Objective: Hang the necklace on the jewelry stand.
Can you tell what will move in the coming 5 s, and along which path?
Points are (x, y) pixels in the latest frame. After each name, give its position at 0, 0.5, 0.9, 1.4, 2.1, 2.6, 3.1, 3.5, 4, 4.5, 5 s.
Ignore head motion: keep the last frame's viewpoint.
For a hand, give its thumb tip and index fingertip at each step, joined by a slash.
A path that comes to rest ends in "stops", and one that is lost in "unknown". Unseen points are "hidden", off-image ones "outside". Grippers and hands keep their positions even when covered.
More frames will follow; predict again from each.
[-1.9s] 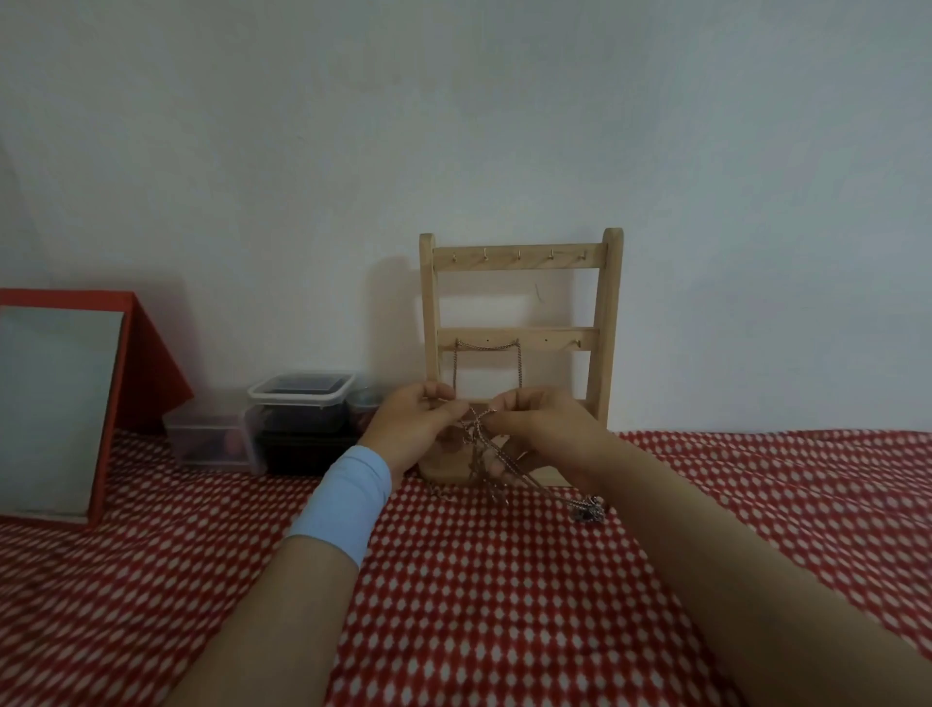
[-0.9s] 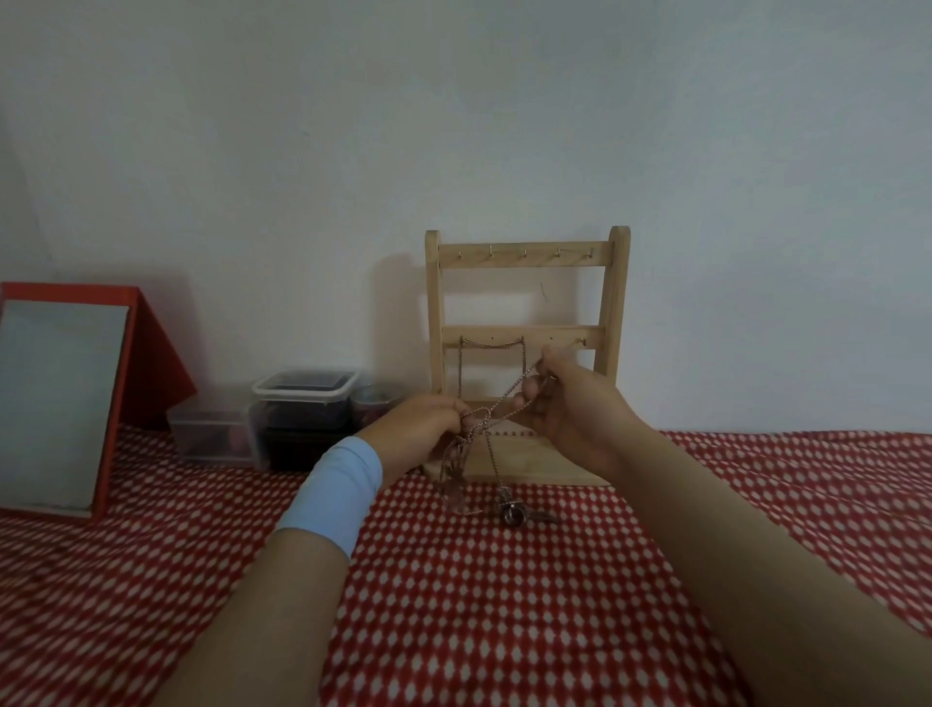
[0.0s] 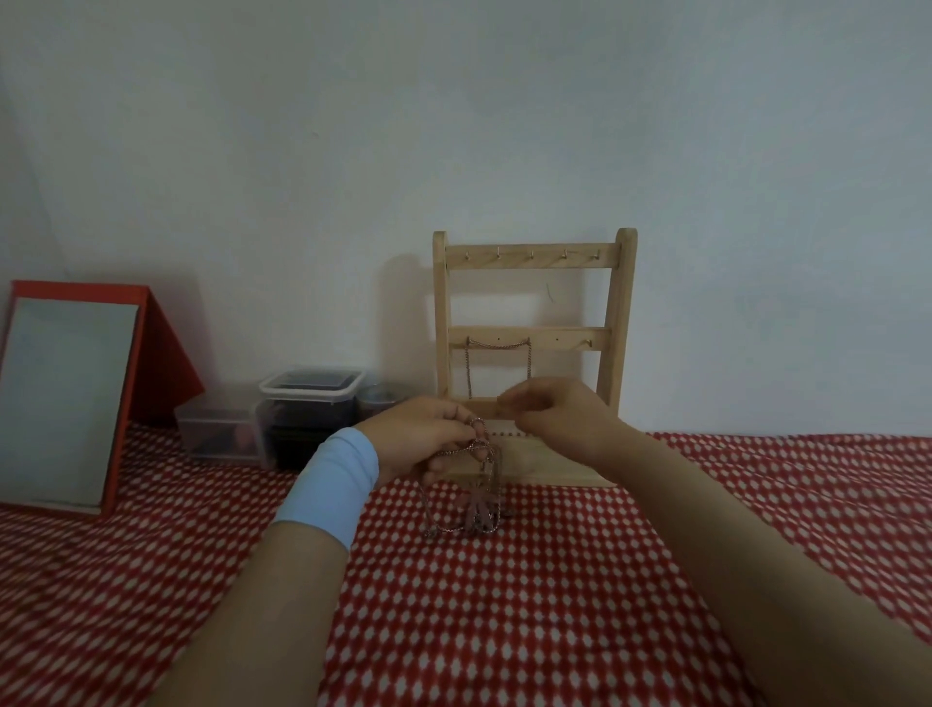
tangled silver chain necklaces with pendants: (479, 469) (477, 454) (476, 462) (472, 463) (475, 443) (481, 461) (506, 460) (490, 518) (504, 522) (498, 494) (494, 499)
left hand: (475, 430)/(487, 438) (482, 412)/(490, 417) (470, 434)/(467, 433) (476, 421)/(490, 430) (483, 397)/(498, 407) (489, 433)/(497, 438) (459, 423)/(455, 441) (437, 460)/(430, 476) (470, 553)/(456, 532) (450, 471)/(450, 486) (405, 505)/(397, 483)
right hand: (521, 419)/(498, 411) (480, 455)/(484, 459) (496, 435)/(486, 438) (513, 427)/(499, 418) (504, 425)/(503, 438) (523, 407)/(543, 417) (504, 425)/(537, 432) (521, 449)/(521, 442) (495, 505)/(490, 495) (489, 462)/(485, 475) (522, 393)/(507, 415)

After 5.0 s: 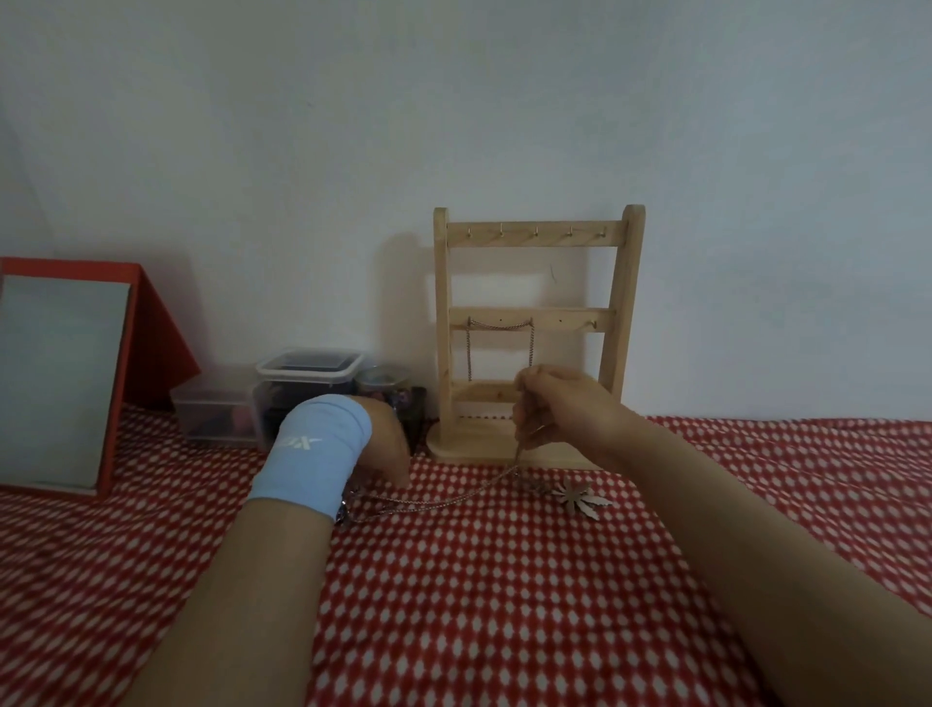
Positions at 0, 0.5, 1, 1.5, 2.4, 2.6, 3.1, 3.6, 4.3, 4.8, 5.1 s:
tangled silver chain necklaces with pendants: (495, 481) (512, 466) (506, 455) (501, 440) (490, 426) (480, 429) (480, 451) (485, 514) (491, 498) (484, 459) (496, 435)
left hand: (405, 487)/(397, 466) (504, 452)/(514, 466) (496, 412)/(499, 429) (492, 389)/(505, 388) (474, 387)/(490, 384) (472, 389)/(486, 393) (424, 457)/(423, 467) (474, 497)/(474, 480) (495, 444)/(499, 461) (490, 427)/(508, 417) (486, 419)/(498, 406)
right hand: (524, 375)/(509, 397) (527, 353)/(514, 367) (504, 395)/(488, 395) (498, 407)/(470, 405) (499, 390)/(483, 379) (502, 373)/(495, 367) (519, 349)/(519, 359) (534, 494)/(497, 477) (511, 470)/(510, 479) (514, 413)/(511, 428) (516, 406)/(510, 422)

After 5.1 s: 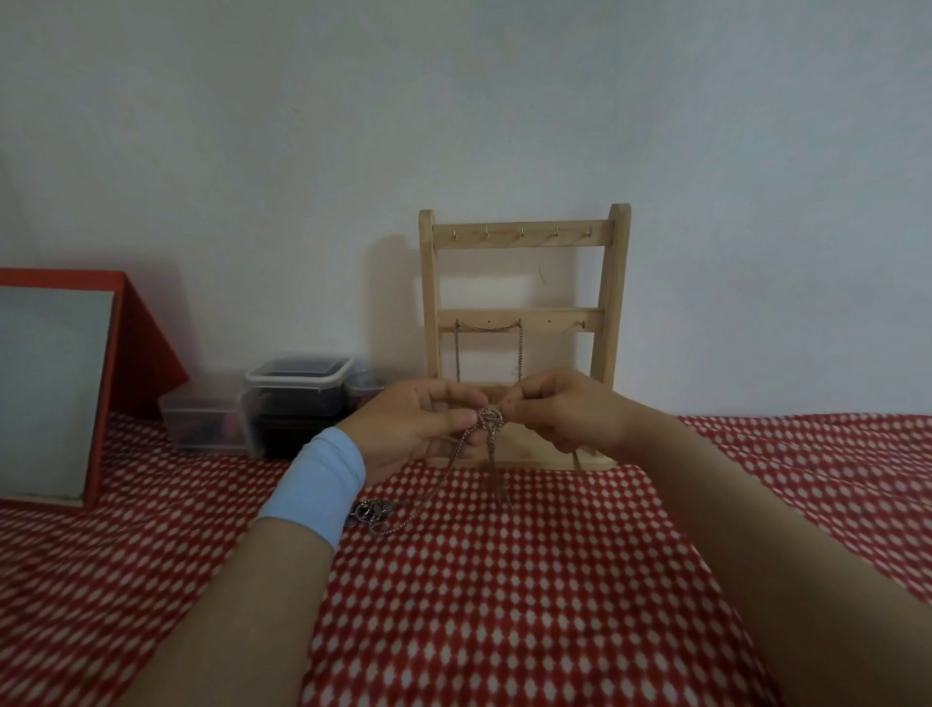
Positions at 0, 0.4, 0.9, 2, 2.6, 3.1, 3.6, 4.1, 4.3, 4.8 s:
tangled silver chain necklaces with pendants: (485, 437) (484, 439) (485, 444) (485, 412) (482, 426) (479, 421) (472, 445) (465, 442) (477, 436) (472, 477)
left hand: (474, 422)/(487, 408) (478, 414)/(485, 403) (484, 411)/(489, 421) (476, 399)/(496, 402) (476, 401)/(487, 395) (468, 390)/(494, 380) (483, 411)/(480, 412) (476, 380)/(487, 396) (468, 362)/(485, 347) (481, 373)/(495, 365)
right hand: (505, 408)/(499, 424) (490, 408)/(526, 432) (494, 410)/(490, 425) (492, 387)/(481, 402) (497, 389)/(482, 403) (496, 385)/(494, 390) (497, 389)/(486, 406) (501, 432)/(495, 445) (495, 445)/(494, 464) (481, 420)/(464, 413)

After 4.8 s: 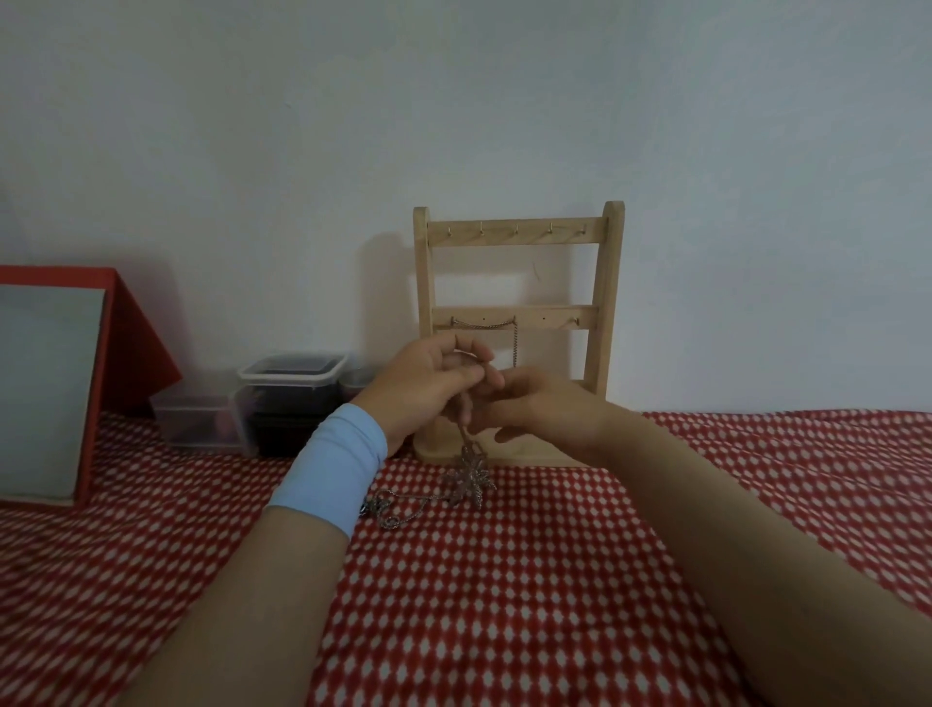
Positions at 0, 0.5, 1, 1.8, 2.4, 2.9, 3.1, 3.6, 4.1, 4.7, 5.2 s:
tangled silver chain necklaces with pendants: (467, 474) (476, 476) (485, 452) (469, 469) (461, 444) (480, 441) (484, 445) (484, 446) (475, 443) (486, 455) (491, 456)
left hand: (476, 370)/(490, 362) (442, 368)/(446, 339) (493, 419)/(483, 433) (479, 418)/(487, 432) (464, 402)/(467, 438) (468, 404)/(463, 436) (473, 432)/(460, 461) (465, 432)/(458, 458) (458, 429)/(467, 448) (479, 451)/(478, 457) (487, 432)/(497, 440)
right hand: (476, 417)/(459, 410) (481, 437)/(473, 435) (482, 402)/(473, 406) (477, 395)/(498, 415) (489, 398)/(483, 422) (490, 380)/(490, 417) (498, 379)/(514, 399) (521, 363)/(549, 383) (529, 341)/(546, 363) (503, 350)/(506, 398) (516, 339)/(529, 387)

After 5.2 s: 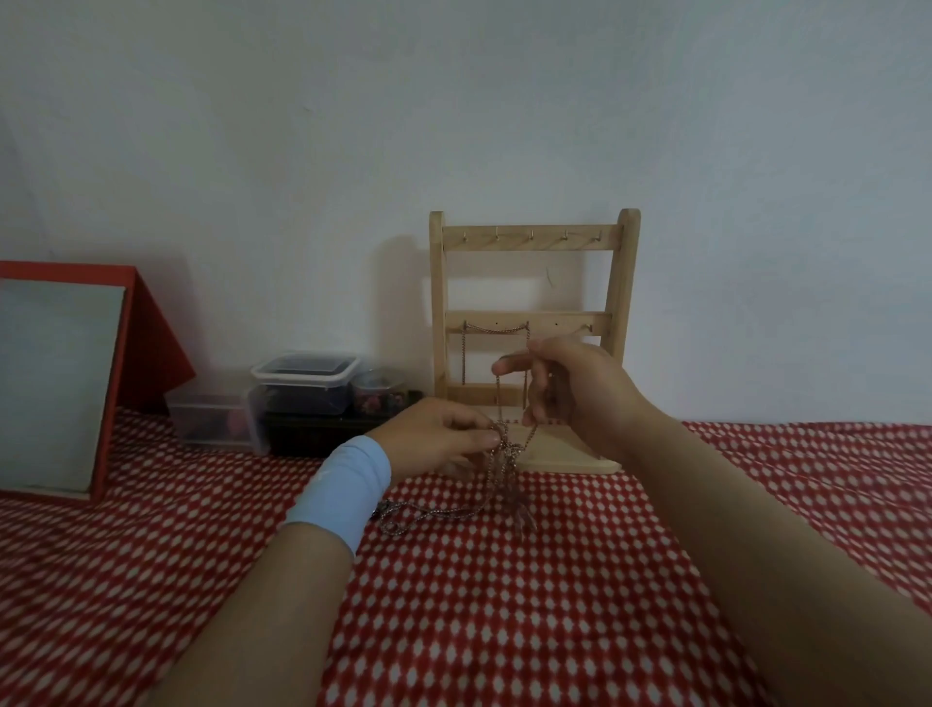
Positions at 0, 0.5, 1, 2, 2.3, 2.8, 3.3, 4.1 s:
tangled silver chain necklaces with pendants: (502, 461) (491, 447) (487, 452) (486, 460) (465, 443) (458, 468) (468, 448) (496, 439)
left hand: (498, 436)/(508, 444) (485, 421)/(499, 426) (481, 423)/(488, 417) (479, 437)/(488, 450) (475, 422)/(492, 438) (449, 482)/(467, 468) (469, 441)/(476, 444) (475, 408)/(482, 399)
right hand: (530, 344)/(542, 392) (516, 432)/(524, 446) (494, 420)/(491, 429) (524, 340)/(548, 372) (496, 403)/(519, 399) (494, 438)/(519, 465) (522, 470)/(518, 455) (496, 409)/(498, 431)

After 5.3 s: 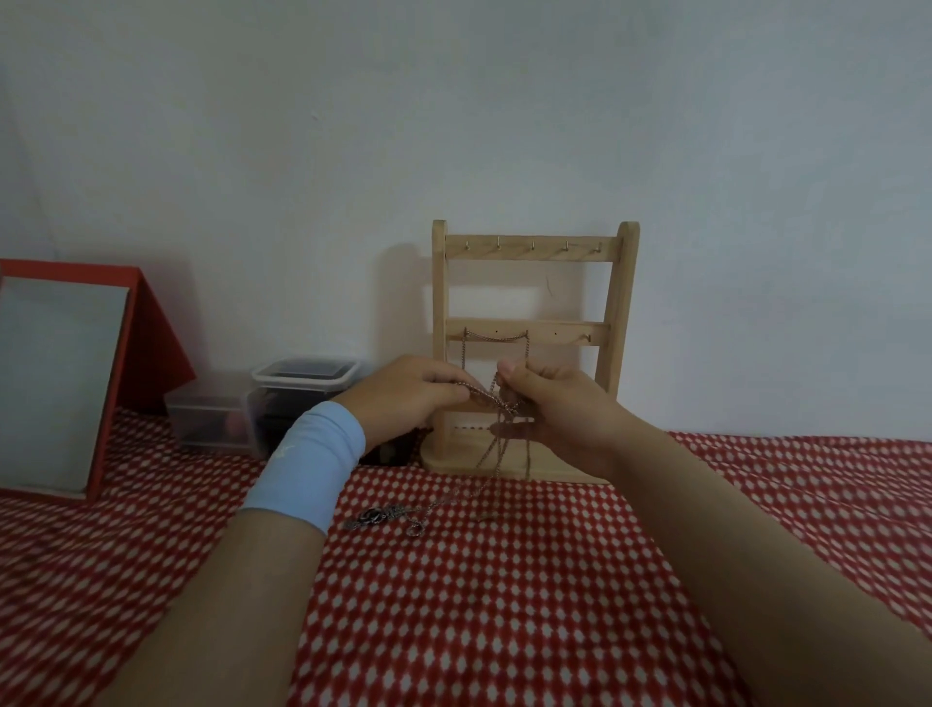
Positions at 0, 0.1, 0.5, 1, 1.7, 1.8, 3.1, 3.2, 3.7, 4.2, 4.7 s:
tangled silver chain necklaces with pendants: (498, 430) (495, 428) (485, 426) (478, 443) (455, 435) (454, 432) (482, 456) (493, 481) (492, 544) (490, 527) (494, 503)
left hand: (468, 385)/(489, 389) (487, 398)/(498, 394) (481, 378)/(492, 387) (479, 377)/(481, 408) (453, 411)/(460, 419) (449, 409)/(458, 409) (400, 457)/(434, 464) (406, 493)/(426, 487) (488, 517)/(485, 508) (492, 451)/(493, 471) (476, 417)/(491, 434)
right hand: (496, 364)/(493, 394) (496, 363)/(496, 395) (494, 381)/(491, 385) (488, 398)/(484, 412) (503, 375)/(520, 410) (520, 360)/(551, 392) (540, 430)/(542, 429) (521, 468)/(529, 460) (507, 499)/(484, 494) (492, 479)/(483, 474) (502, 459)/(501, 444)

